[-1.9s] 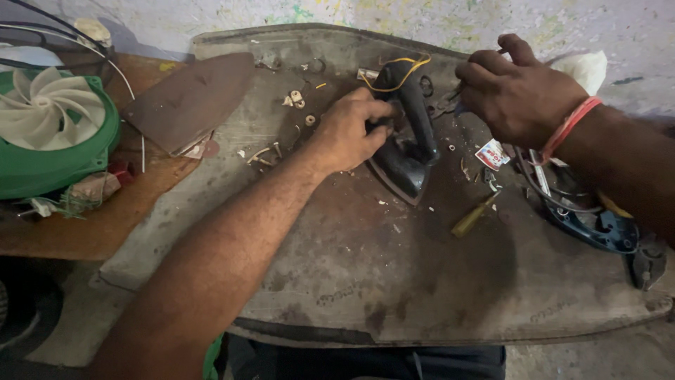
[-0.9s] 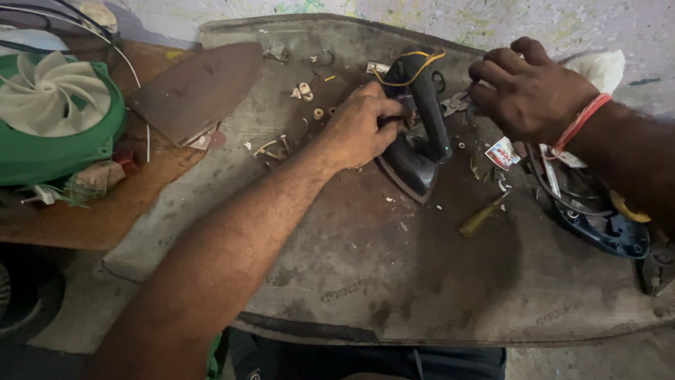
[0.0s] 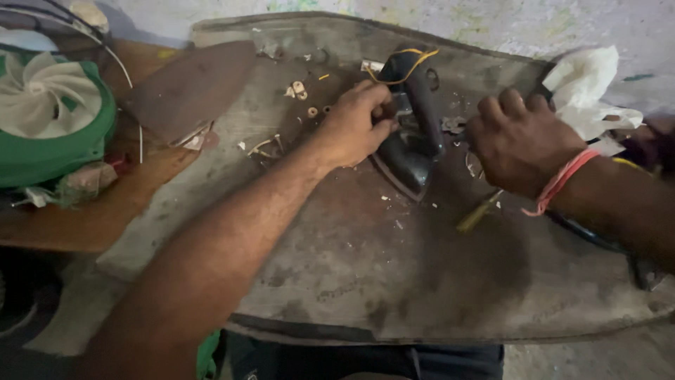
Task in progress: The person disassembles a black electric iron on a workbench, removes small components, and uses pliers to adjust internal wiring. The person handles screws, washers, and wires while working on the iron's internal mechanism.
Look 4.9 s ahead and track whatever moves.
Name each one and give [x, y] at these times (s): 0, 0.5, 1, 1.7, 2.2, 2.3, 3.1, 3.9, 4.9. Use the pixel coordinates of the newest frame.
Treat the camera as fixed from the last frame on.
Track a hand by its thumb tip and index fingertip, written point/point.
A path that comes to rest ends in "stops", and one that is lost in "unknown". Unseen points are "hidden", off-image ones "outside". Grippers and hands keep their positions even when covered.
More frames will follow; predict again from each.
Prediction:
blue-handled pliers: [462, 127] [462, 123] [457, 123] [463, 124] [458, 82] [454, 87] [446, 80] [443, 75] [442, 75]
left hand: [392, 124]/[387, 108] [391, 123]/[399, 112] [393, 124]/[396, 105] [391, 124]/[394, 100] [390, 126]/[394, 99] [392, 124]/[401, 100] [389, 123]/[397, 106] [389, 124]/[394, 109] [388, 126]/[393, 91]
right hand: [490, 151]/[488, 125] [479, 150]/[475, 124] [481, 148]/[479, 119] [481, 168]/[481, 127] [504, 86]/[474, 60] [495, 84]/[464, 63] [482, 79]/[453, 64] [466, 69]/[447, 39] [461, 55]/[443, 43]

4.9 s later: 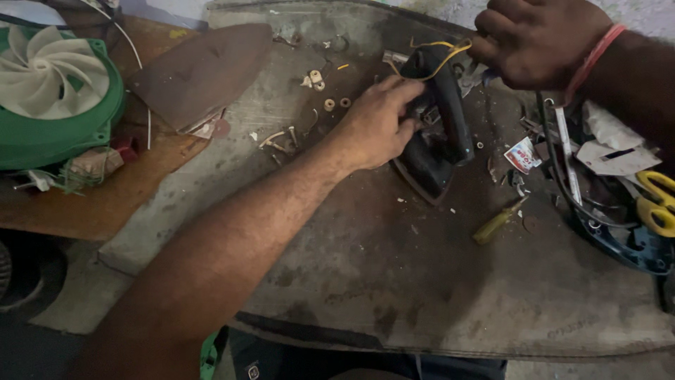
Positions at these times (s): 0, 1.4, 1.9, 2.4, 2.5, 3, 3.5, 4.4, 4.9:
blue-handled pliers: [477, 73] [497, 128] [495, 122] [492, 120] [493, 121] [490, 124] [492, 118] [490, 120] [490, 128]
left hand: [412, 125]/[422, 87] [416, 125]/[426, 101] [413, 125]/[424, 109] [410, 127]/[422, 115] [412, 125]/[426, 113] [414, 124]/[429, 90] [403, 91]/[404, 82] [415, 137]/[421, 105] [416, 139]/[420, 90]
right hand: [502, 52]/[482, 37] [509, 152]/[518, 128] [515, 148]/[515, 124] [524, 144]/[519, 111] [520, 143]/[519, 111] [522, 140]/[519, 115] [523, 141]/[520, 117] [520, 143]/[515, 112] [521, 166]/[517, 127]

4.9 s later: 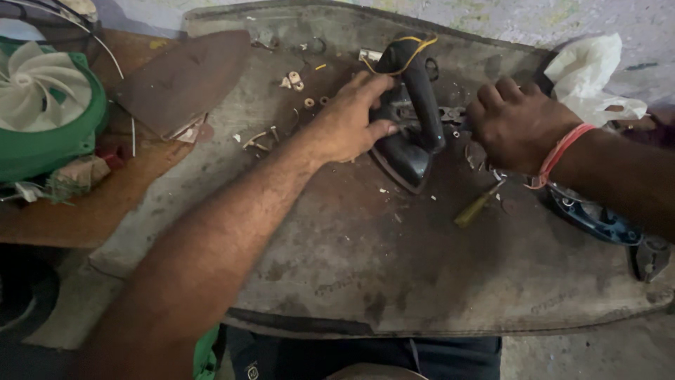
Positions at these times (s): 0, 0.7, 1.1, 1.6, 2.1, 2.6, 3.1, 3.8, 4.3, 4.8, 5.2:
blue-handled pliers: [461, 116] [455, 129] [449, 131] [465, 84] [449, 67] [440, 64] [441, 64] [433, 63] [440, 62] [441, 62] [446, 62]
left hand: [392, 130]/[391, 83] [393, 129]/[393, 85] [393, 125]/[393, 79] [384, 112]/[396, 86] [378, 111]/[393, 93] [380, 110]/[393, 92] [383, 112]/[390, 97] [403, 108]/[389, 96] [399, 102]/[396, 93] [395, 97]/[398, 84] [384, 110]/[392, 90]
right hand: [492, 150]/[486, 113] [483, 164]/[488, 132] [480, 165]/[484, 140] [513, 81]/[497, 55] [477, 62]/[451, 37] [472, 51]/[442, 37] [458, 54]/[443, 21] [444, 55]/[437, 32] [466, 49]/[437, 23] [456, 46]/[446, 30] [459, 45]/[451, 25]

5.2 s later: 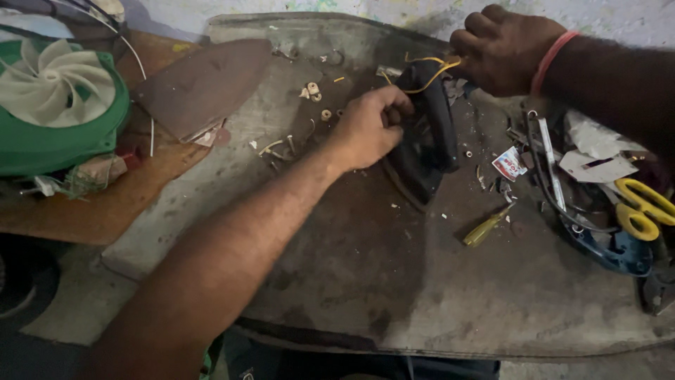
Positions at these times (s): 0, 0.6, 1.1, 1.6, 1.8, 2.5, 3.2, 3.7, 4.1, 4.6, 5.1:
blue-handled pliers: [460, 87] [465, 102] [472, 119] [473, 117] [474, 119] [474, 122] [472, 119] [471, 118] [470, 124] [473, 126] [472, 134]
left hand: [397, 130]/[406, 112] [400, 133]/[404, 115] [399, 133]/[402, 117] [398, 135]/[403, 132] [398, 135]/[408, 128] [409, 152]/[415, 127] [400, 138]/[412, 125] [400, 138]/[406, 127] [400, 140]/[412, 114] [411, 174]/[412, 105] [412, 175]/[412, 99]
right hand: [475, 71]/[467, 52] [493, 100]/[473, 72] [509, 133]/[493, 95] [486, 132]/[492, 96] [492, 138]/[487, 107] [507, 131]/[487, 93] [504, 131]/[488, 103] [498, 131]/[487, 99] [506, 136]/[484, 96] [505, 135]/[486, 104] [505, 157]/[486, 111]

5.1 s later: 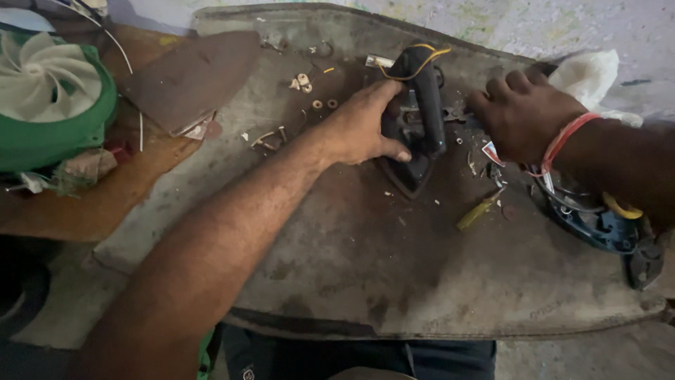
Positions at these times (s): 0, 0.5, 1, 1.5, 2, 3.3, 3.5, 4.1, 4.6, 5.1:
blue-handled pliers: [463, 116] [464, 128] [458, 134] [452, 134] [481, 105] [450, 73] [445, 69] [448, 72] stops
left hand: [405, 158]/[404, 82] [412, 158]/[405, 79] [407, 154]/[407, 87] [413, 153]/[415, 87] [397, 117]/[398, 98] [386, 116]/[397, 104] [386, 116]/[397, 104] [387, 117]/[395, 106] [385, 116]/[396, 93] [386, 110]/[390, 84]
right hand: [496, 138]/[476, 93] [490, 159]/[484, 109] [493, 171]/[494, 135] [462, 177]/[479, 159] [511, 131]/[506, 106] [465, 52]/[461, 28] [451, 63]/[444, 26] [465, 70]/[449, 34] [471, 62]/[455, 41] [471, 72]/[447, 49]

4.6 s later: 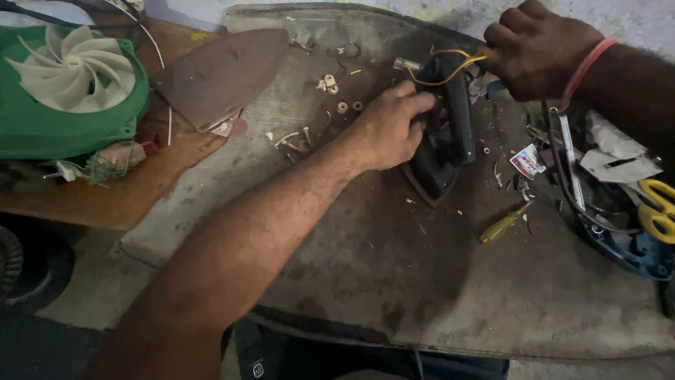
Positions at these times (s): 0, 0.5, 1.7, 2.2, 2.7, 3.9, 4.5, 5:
black electric iron: [439, 127] [438, 126] [433, 140] [425, 140] [427, 138] [437, 139] [438, 146] [437, 145]
blue-handled pliers: [486, 83] [488, 89] [494, 123] [489, 132] [484, 126] [481, 128] [478, 126] [483, 124]
left hand: [419, 128]/[432, 104] [421, 121]/[427, 96] [461, 136]/[496, 105] [455, 148]/[463, 109] [465, 159]/[472, 118] [436, 122]/[433, 90] [442, 123]/[443, 88] [439, 126]/[442, 91]
right hand: [513, 75]/[498, 52] [512, 85]/[489, 61] [521, 159]/[516, 114] [517, 143]/[518, 90] [508, 147]/[511, 119] [521, 137]/[529, 103] [514, 141]/[521, 118] [515, 134]/[519, 110]

